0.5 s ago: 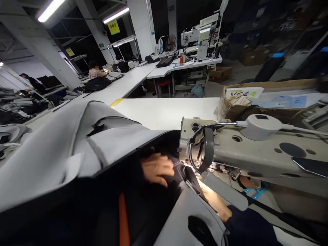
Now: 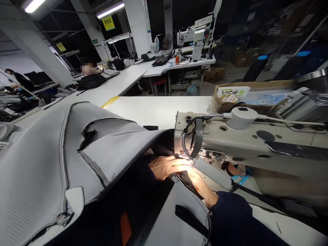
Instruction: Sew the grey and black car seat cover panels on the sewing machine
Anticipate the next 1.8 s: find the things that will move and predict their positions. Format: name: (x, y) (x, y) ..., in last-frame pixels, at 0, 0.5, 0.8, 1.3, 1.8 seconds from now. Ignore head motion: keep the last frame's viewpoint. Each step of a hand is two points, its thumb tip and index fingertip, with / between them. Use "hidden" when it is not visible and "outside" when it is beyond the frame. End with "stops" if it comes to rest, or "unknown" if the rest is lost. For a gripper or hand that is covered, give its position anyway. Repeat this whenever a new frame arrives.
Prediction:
grey and black car seat cover: (97, 171) (103, 167) (101, 170) stops
left hand: (174, 171)/(183, 167) (177, 168)/(175, 169) (178, 169)/(177, 170) (179, 169)/(178, 172) (181, 175)/(181, 170)

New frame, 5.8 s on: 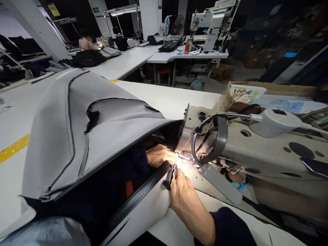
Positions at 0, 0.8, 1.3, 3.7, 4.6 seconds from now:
grey and black car seat cover: (102, 147) (105, 140) (104, 144) outside (10, 213)
white barcode label: hidden hidden hidden outside (19, 227)
left hand: (175, 163)/(175, 166) (174, 158)/(175, 159) (174, 160)/(175, 160) outside outside
right hand: (175, 190)/(170, 171) (176, 180)/(172, 165) (174, 183)/(172, 166) outside (22, 205)/(45, 194)

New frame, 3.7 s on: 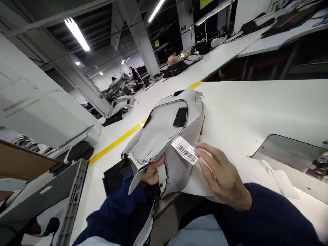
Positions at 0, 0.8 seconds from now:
white barcode label: (185, 150) (173, 151)
right hand: (204, 165)/(196, 149) (178, 141)/(179, 142)

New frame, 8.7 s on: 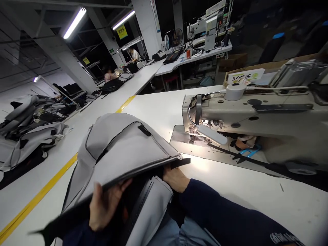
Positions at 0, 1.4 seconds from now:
grey and black car seat cover: (126, 167) (126, 148)
left hand: (104, 174)/(116, 168) (176, 147)/(181, 136)
right hand: (167, 171)/(162, 168) (174, 159)/(170, 160)

